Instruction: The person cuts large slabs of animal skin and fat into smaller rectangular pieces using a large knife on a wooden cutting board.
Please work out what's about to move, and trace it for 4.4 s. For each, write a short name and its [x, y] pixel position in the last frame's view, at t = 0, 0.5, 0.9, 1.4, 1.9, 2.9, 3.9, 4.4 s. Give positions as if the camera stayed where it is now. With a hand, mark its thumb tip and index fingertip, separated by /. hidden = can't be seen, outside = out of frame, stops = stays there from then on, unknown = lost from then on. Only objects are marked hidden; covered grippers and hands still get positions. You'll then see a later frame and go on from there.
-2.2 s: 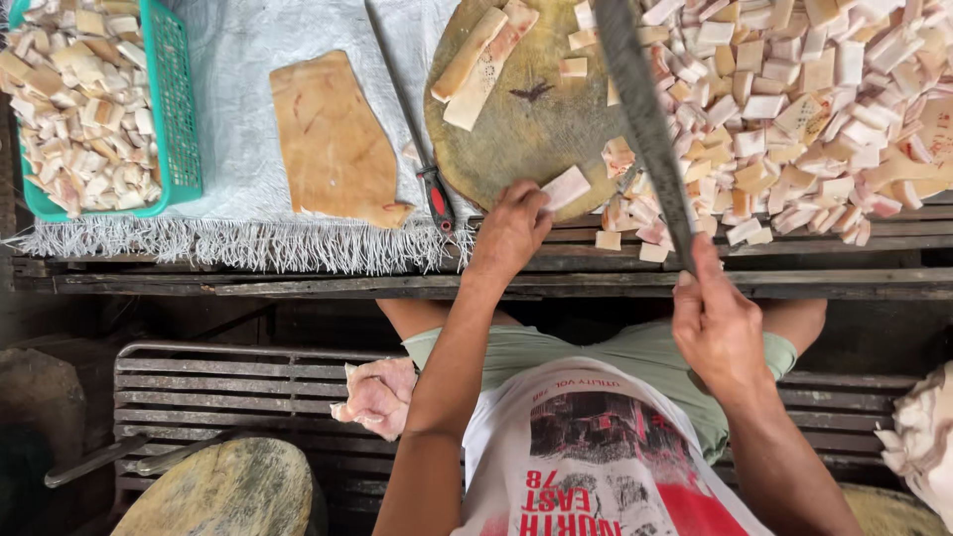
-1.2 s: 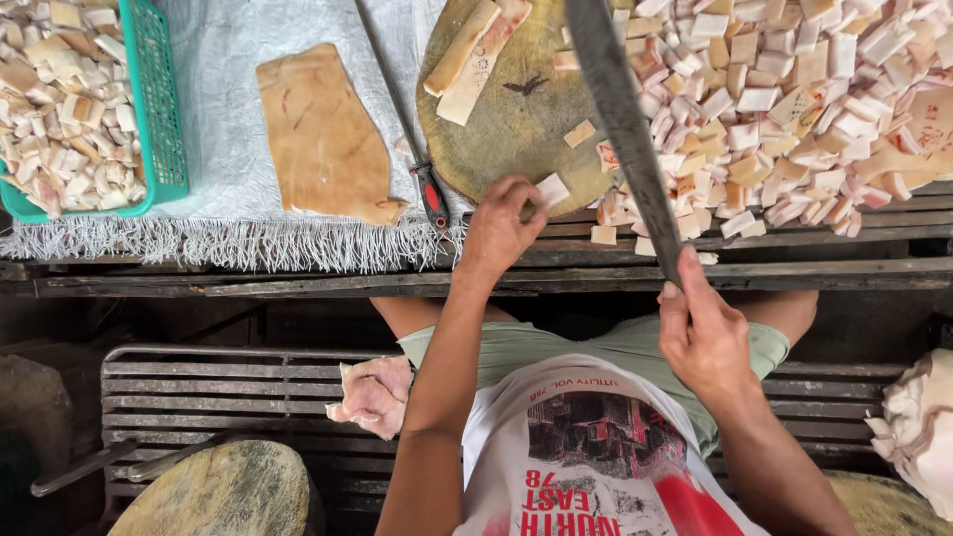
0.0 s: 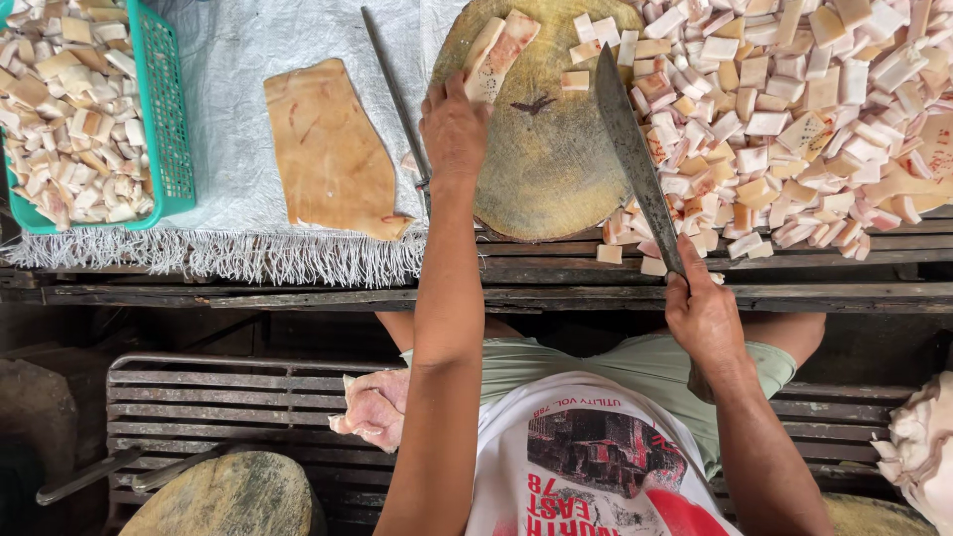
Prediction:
large machete knife: [643, 186] [666, 191] [622, 208] [603, 192] [603, 195] [592, 214] [629, 192] [639, 179]
narrow strip of skin and fat: [479, 54] [551, 191] [556, 219] [569, 211] [561, 211] [558, 222] hidden hidden
strip of skin with red markings: [496, 69] [496, 69] [496, 69] [496, 69] [496, 69] [496, 69] [492, 71] [541, 124]
left hand: [482, 107]/[458, 74] [537, 202]/[538, 185] [534, 248]/[528, 209] [536, 235]/[532, 201] [540, 236]/[537, 213] [555, 225]/[548, 217] [505, 101]/[447, 61] [526, 168]/[522, 133]
right hand: [676, 280]/[685, 237] [679, 296]/[697, 252] [659, 308]/[668, 263] [652, 309]/[653, 257] [657, 304]/[655, 254] [648, 318]/[647, 266] [670, 297]/[673, 252] [678, 283]/[682, 237]

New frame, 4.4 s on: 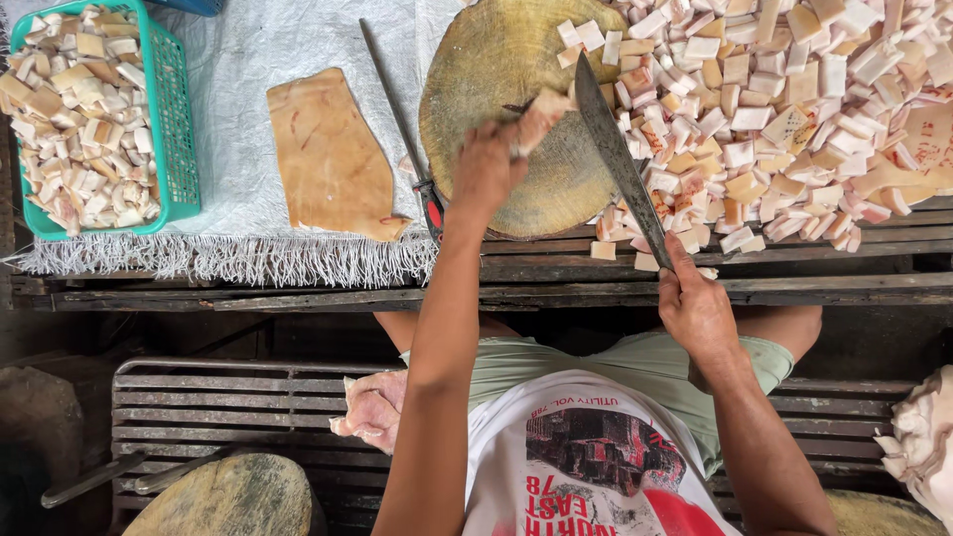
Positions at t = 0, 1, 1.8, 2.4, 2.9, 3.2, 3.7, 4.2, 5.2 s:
large machete knife: [628, 179] [596, 189] [685, 162] [601, 162] [581, 194] [632, 154] [618, 159] [631, 173] [638, 153]
strip of skin with red markings: [532, 125] [564, 207] [566, 198] [545, 214] [544, 208] [538, 209] [534, 205] [529, 212] hidden
left hand: [520, 169]/[515, 136] [539, 243]/[536, 216] [550, 222]/[546, 197] [515, 251]/[511, 216] [524, 240]/[521, 224] [529, 234]/[524, 221] [533, 231]/[525, 218] [542, 242]/[514, 216] [611, 198]/[582, 125]
right hand: [669, 279]/[672, 234] [650, 306]/[646, 256] [689, 294]/[715, 254] [643, 297]/[656, 251] [636, 294]/[637, 251] [664, 294]/[680, 250] [656, 302]/[672, 260] [654, 312]/[671, 272] [681, 265]/[686, 217]

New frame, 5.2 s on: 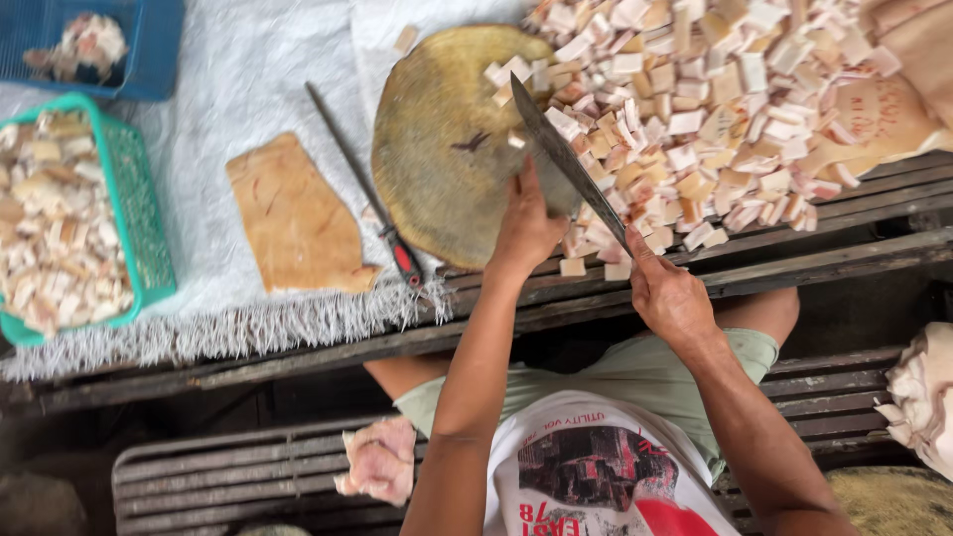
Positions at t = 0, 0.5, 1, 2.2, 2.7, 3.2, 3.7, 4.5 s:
large machete knife: [578, 176] [688, 98] [639, 129] [362, 216] [388, 198] [581, 185] [561, 212] [722, 169]
large slab of skin and fat: [296, 217] [296, 217] [296, 217] [292, 177] [256, 229] [478, 203] [488, 198] [491, 197]
left hand: [562, 220]/[522, 158] [631, 132]/[635, 68] [567, 149]/[575, 105] [295, 215]/[292, 214] [243, 207]/[236, 197] [497, 268]/[513, 244] [434, 249]/[424, 247] [482, 241]/[449, 234]
right hand: [637, 273]/[632, 228] [713, 207]/[726, 162] [655, 224]/[668, 175] [408, 265]/[396, 224] [423, 250]/[413, 201] [605, 261]/[610, 215] [616, 304]/[615, 260] [639, 302]/[649, 256]

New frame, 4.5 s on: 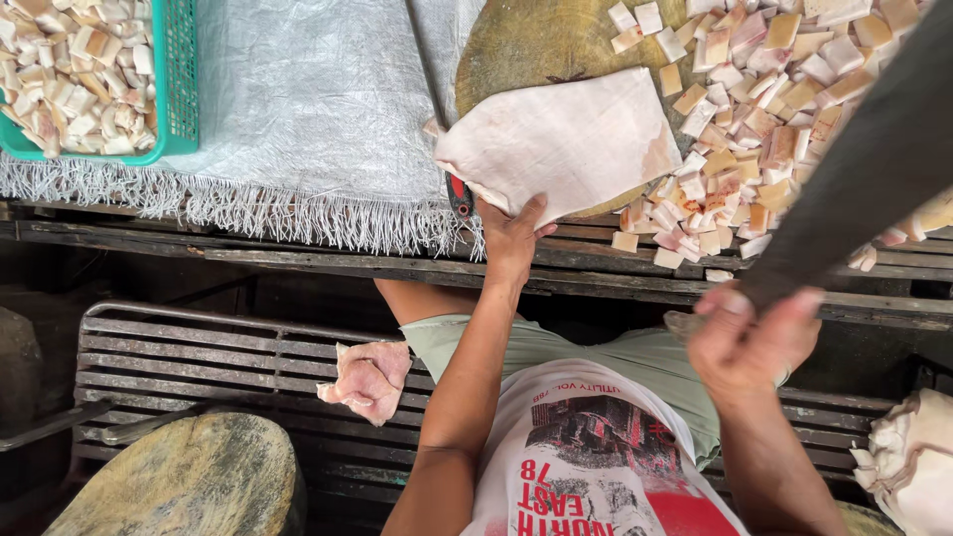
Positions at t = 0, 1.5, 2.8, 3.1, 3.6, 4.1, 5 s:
large machete knife: [849, 179] [581, 172] [683, 183] [721, 175] [776, 166] [702, 157] [729, 132]
large slab of skin and fat: [563, 146] [505, 180] [533, 136] [533, 136] [526, 135] [531, 130] [695, 38]
squarish piece of skin and fat: hidden [622, 143] [645, 148] [668, 144] stops
left hand: [540, 191]/[502, 176] [509, 223]/[498, 209] [600, 172]/[601, 164] [631, 169]/[634, 172] [652, 114]/[682, 73] [617, 135]/[603, 93] [681, 38]/[657, 20]
right hand: [694, 297]/[733, 252] [633, 281]/[631, 231] [684, 272]/[704, 228] [707, 270]/[734, 228] [742, 267]/[780, 228] [697, 260]/[720, 211] [716, 229]/[742, 180]

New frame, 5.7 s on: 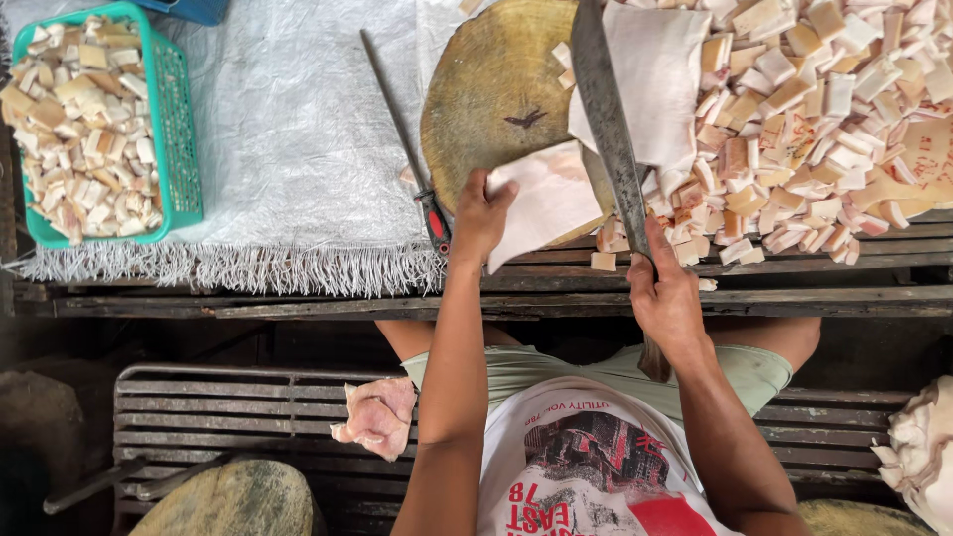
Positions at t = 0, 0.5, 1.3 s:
large machete knife: [621, 171] [563, 201] [582, 189]
squarish piece of skin and fat: [542, 201] [519, 219] [517, 225]
left hand: [515, 184]/[499, 179] [504, 238]/[461, 207] [504, 230]/[480, 208]
right hand: [642, 264]/[654, 221] [614, 292]/[609, 249] [625, 291]/[625, 243]

